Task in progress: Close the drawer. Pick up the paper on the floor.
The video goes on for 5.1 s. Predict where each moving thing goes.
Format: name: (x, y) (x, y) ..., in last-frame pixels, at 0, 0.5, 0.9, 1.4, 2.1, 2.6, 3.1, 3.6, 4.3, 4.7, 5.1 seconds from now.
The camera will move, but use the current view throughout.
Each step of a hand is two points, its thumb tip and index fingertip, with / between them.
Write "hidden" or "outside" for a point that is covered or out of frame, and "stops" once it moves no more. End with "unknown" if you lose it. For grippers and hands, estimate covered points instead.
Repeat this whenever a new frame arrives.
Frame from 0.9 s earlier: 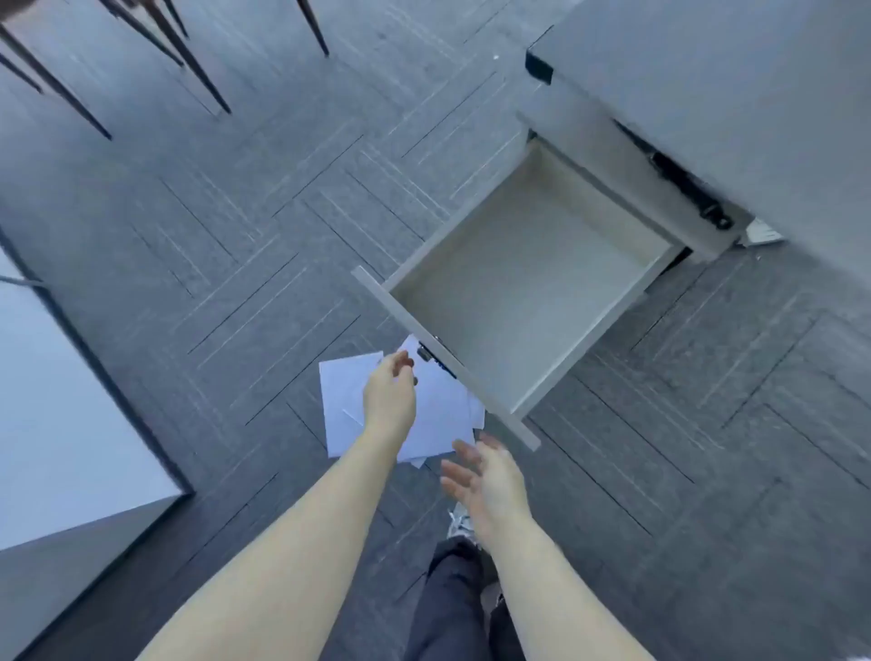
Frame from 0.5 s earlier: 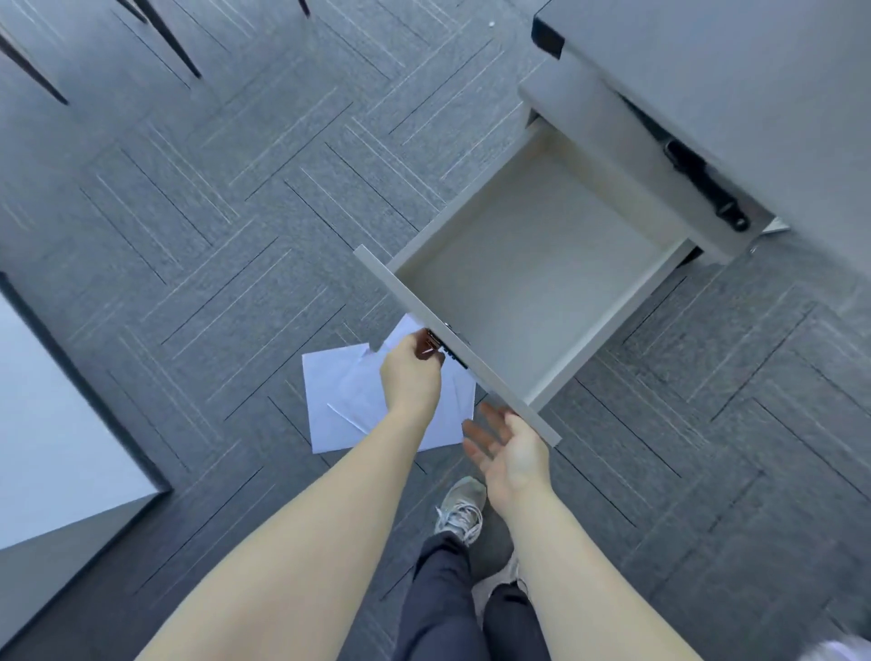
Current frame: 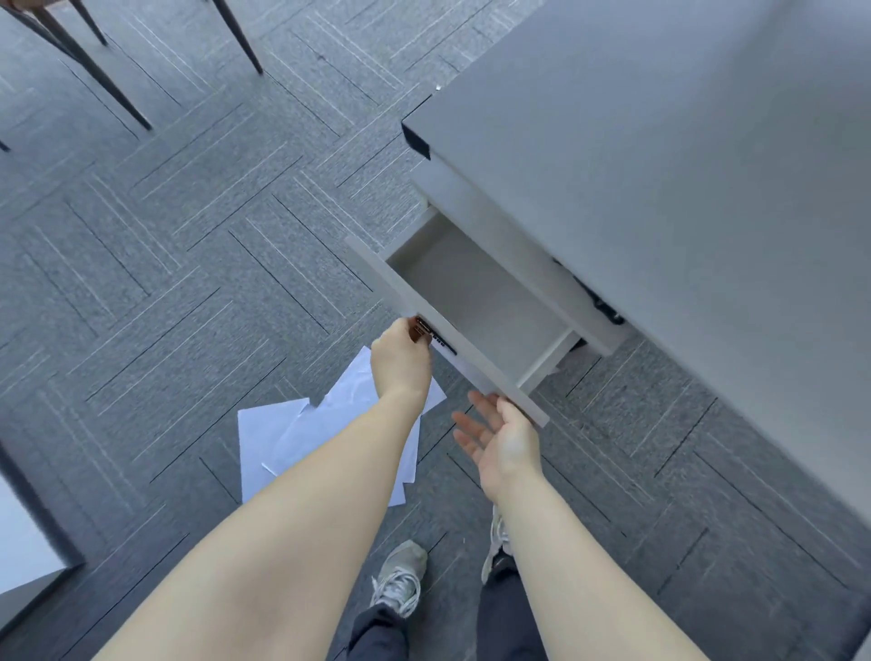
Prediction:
grey drawer: (470, 311) (506, 289) (498, 285) stops
stack of white paper sheets: (340, 416) (340, 416) (340, 416) (340, 416) (351, 463) (386, 436) (389, 412) (390, 403) (363, 413) (314, 441) (322, 472)
white paper sheet: (265, 436) (265, 436) (265, 436) (265, 436) (265, 436) (283, 452) (298, 460) (320, 465) (280, 505) (235, 488) hidden
left hand: (423, 333)/(426, 330) (483, 272)/(480, 272) (465, 286)/(469, 286) (353, 438)/(357, 441) (322, 467)/(316, 475) (273, 470)/(237, 485) (303, 480)/(293, 478) (312, 485)/(306, 483) (271, 528)/(271, 526) (232, 498)/(263, 486) (288, 493)/(286, 477)
right hand: (499, 401)/(484, 396) (563, 338)/(547, 333) (556, 335)/(540, 329) (408, 426)/(405, 429) (357, 447)/(365, 446) (400, 424)/(425, 416) (379, 388)/(381, 384) (360, 388)/(338, 373) (356, 398)/(353, 399) (318, 403)/(310, 397) (322, 441)/(311, 434)

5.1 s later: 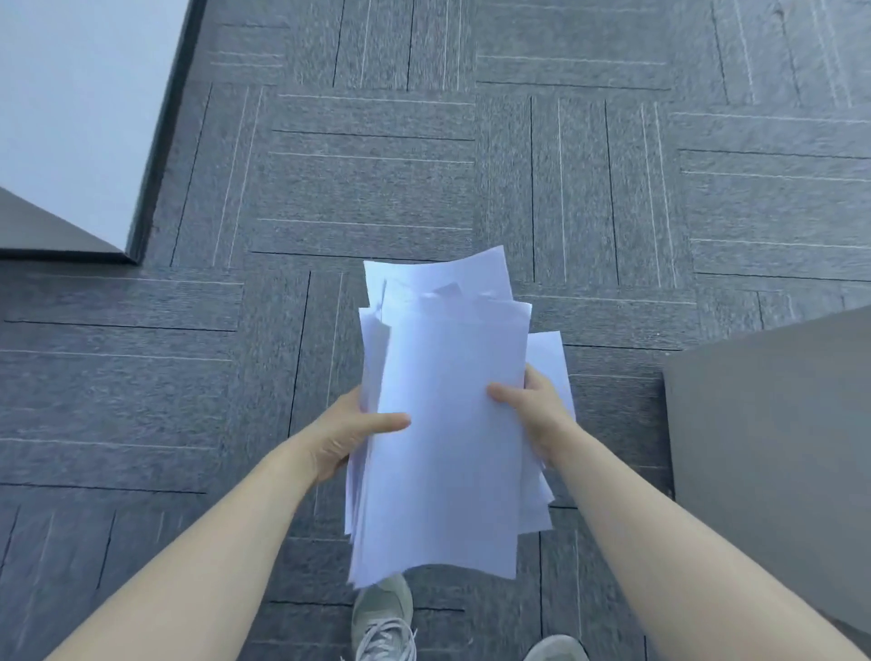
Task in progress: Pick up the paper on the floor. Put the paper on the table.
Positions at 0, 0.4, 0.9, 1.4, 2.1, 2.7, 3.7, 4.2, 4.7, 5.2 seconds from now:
stack of white paper sheets: (446, 425) (381, 420) (379, 414) (504, 302) hidden hidden hidden hidden hidden hidden
white paper sheet: (548, 365) (497, 389) (496, 395) (695, 303) hidden hidden hidden hidden hidden hidden
left hand: (414, 420)/(413, 392) (343, 413)/(340, 403) (342, 412)/(343, 404) (430, 277)/(433, 267) unknown
right hand: (487, 394)/(480, 372) (492, 367)/(498, 337) (526, 372)/(521, 371) outside/(818, 259) unknown

